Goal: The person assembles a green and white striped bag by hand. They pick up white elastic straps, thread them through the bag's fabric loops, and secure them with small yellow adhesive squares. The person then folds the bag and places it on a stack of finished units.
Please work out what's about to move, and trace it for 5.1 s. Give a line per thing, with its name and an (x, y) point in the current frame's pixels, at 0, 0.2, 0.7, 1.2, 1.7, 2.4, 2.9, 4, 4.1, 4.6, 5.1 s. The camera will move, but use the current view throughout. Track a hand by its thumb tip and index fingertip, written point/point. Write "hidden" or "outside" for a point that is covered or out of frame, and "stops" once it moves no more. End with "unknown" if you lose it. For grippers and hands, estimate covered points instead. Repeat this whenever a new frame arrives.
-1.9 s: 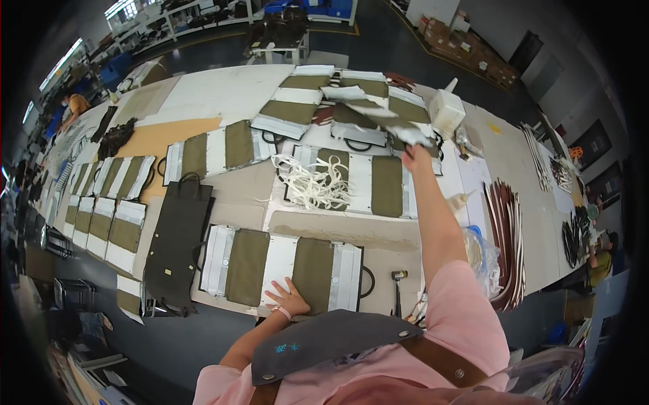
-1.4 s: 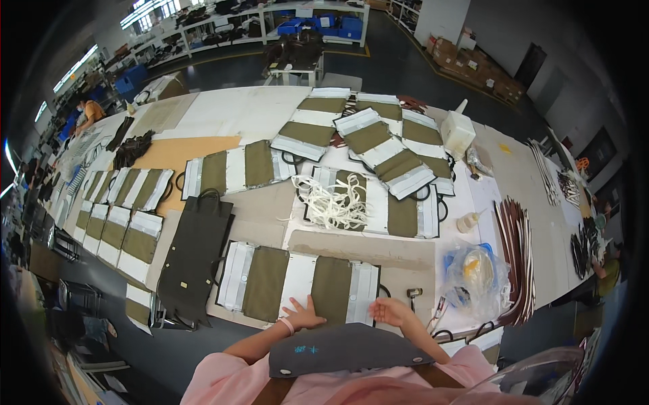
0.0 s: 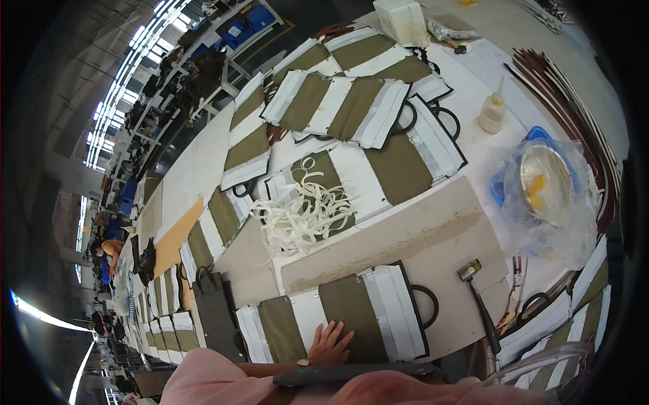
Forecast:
green and white striped bag panel: (309, 320) (309, 320) (309, 320) (309, 320) (322, 327) (349, 324) (341, 330) (352, 318) stops
tangled bundle of white straps: (302, 213) (302, 213) (302, 213) (302, 213) (302, 213) (302, 213) (302, 213) (307, 222) (299, 226) (232, 257) (239, 304)
left hand: (348, 351)/(352, 332) (347, 351)/(351, 334) (342, 342)/(346, 331) (273, 362)/(267, 353) (258, 355)/(249, 349) (270, 366)/(264, 358) (272, 329)/(264, 319) (289, 250)/(289, 233) (277, 254)/(279, 238) (220, 296)/(211, 286) (228, 334)/(223, 329)
right hand: (451, 338)/(452, 341) (451, 338)/(452, 341) (460, 327)/(461, 326) (441, 352)/(445, 354) (448, 286)/(449, 263) (470, 283)/(470, 262) (396, 284)/(396, 265) (385, 277)/(388, 270) (470, 313)/(471, 302) outside/(460, 400) outside/(378, 399)

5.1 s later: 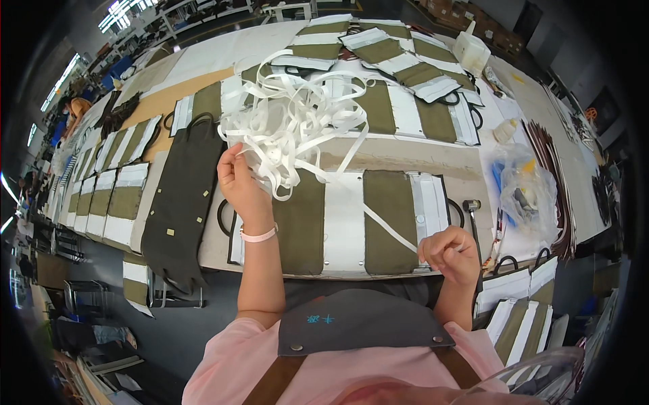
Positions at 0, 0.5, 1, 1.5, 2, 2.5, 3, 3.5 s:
tangled bundle of white straps: (291, 119) (334, 154) (346, 163) (345, 169) (331, 141) (351, 152) (344, 138) (350, 142)
single white strap: hidden hidden hidden hidden hidden hidden (363, 229) (385, 219)
left hand: (239, 155)/(240, 145) (282, 168)/(286, 156) (318, 178)/(326, 169) (317, 189)/(333, 185) (284, 174)/(294, 144) (304, 188)/(313, 157) (294, 175)/(289, 146) (301, 158)/(299, 143)
right hand: (451, 255)/(435, 251) (397, 243)/(388, 229) (364, 203)/(368, 193) (364, 210)/(376, 210) (413, 217)/(401, 209) (366, 215)/(375, 206) (379, 251)/(382, 251) (424, 219)/(415, 229)

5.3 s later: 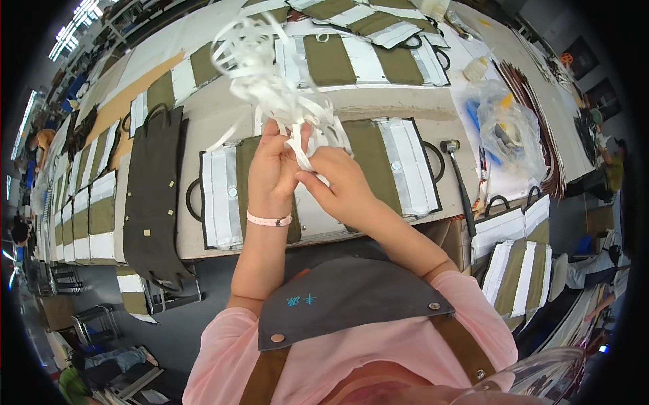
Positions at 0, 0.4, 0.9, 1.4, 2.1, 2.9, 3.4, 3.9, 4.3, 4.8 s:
tangled bundle of white straps: (276, 86) (270, 90) (235, 98) (209, 126) (305, 38) (289, 63) stops
single white strap: (303, 160) (289, 184) (313, 160) (381, 134) (434, 133) (383, 133) (347, 150) (314, 163) (345, 199) (317, 180)
left hand: (286, 129)/(284, 109) (260, 124)/(264, 113) (239, 142)/(264, 117) (228, 142)/(236, 131) (285, 57)/(276, 41) (301, 58)/(294, 40) (309, 154)/(314, 157) (235, 174)/(237, 181) (307, 201)/(310, 209) (209, 191)/(207, 198)
right hand: (300, 181)/(302, 168) (301, 219)/(303, 208) (324, 166)/(324, 141) (438, 110)/(434, 116) (436, 133)/(433, 133) (380, 126)/(383, 134) (360, 152)/(359, 154) (400, 160)/(389, 147) (340, 186)/(331, 154) (410, 177)/(409, 180)

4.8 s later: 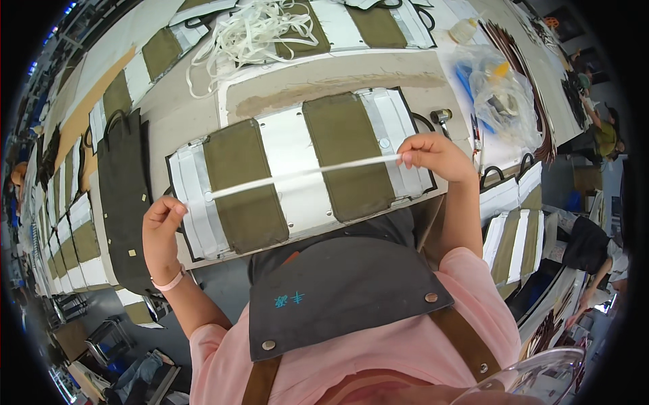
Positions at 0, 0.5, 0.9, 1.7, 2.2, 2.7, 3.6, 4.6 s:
single white strap: (299, 174) (303, 143) (306, 160) (261, 149) (260, 144) (262, 142) (259, 142) (270, 137)
left hand: (183, 203)/(183, 211) (205, 173)/(204, 178) (215, 191)/(213, 195) (203, 182)/(196, 166) (211, 189)/(199, 168) (210, 190)/(196, 169) (206, 187)/(198, 164) (204, 182)/(202, 160)
right hand: (403, 158)/(401, 161) (400, 121)/(408, 121) (409, 135)/(418, 133) (221, 162)/(227, 165) (204, 159)/(215, 161) (209, 157)/(221, 155) (222, 155)/(216, 155) (233, 158)/(222, 156)

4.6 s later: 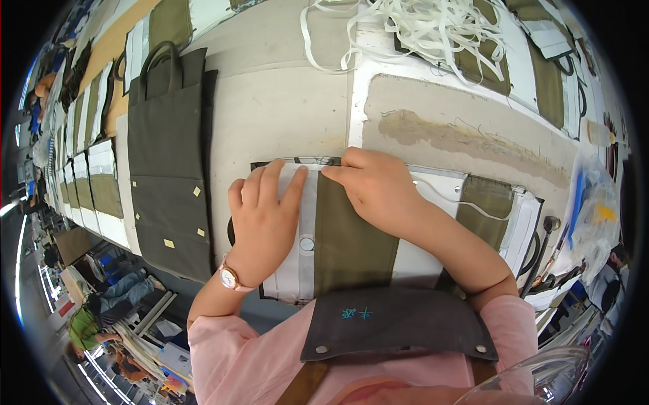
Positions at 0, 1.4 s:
single white strap: (411, 182) (425, 182)
left hand: (295, 197)/(301, 169) (349, 224)/(333, 169)
right hand: (350, 185)/(333, 175) (395, 191)/(380, 175)

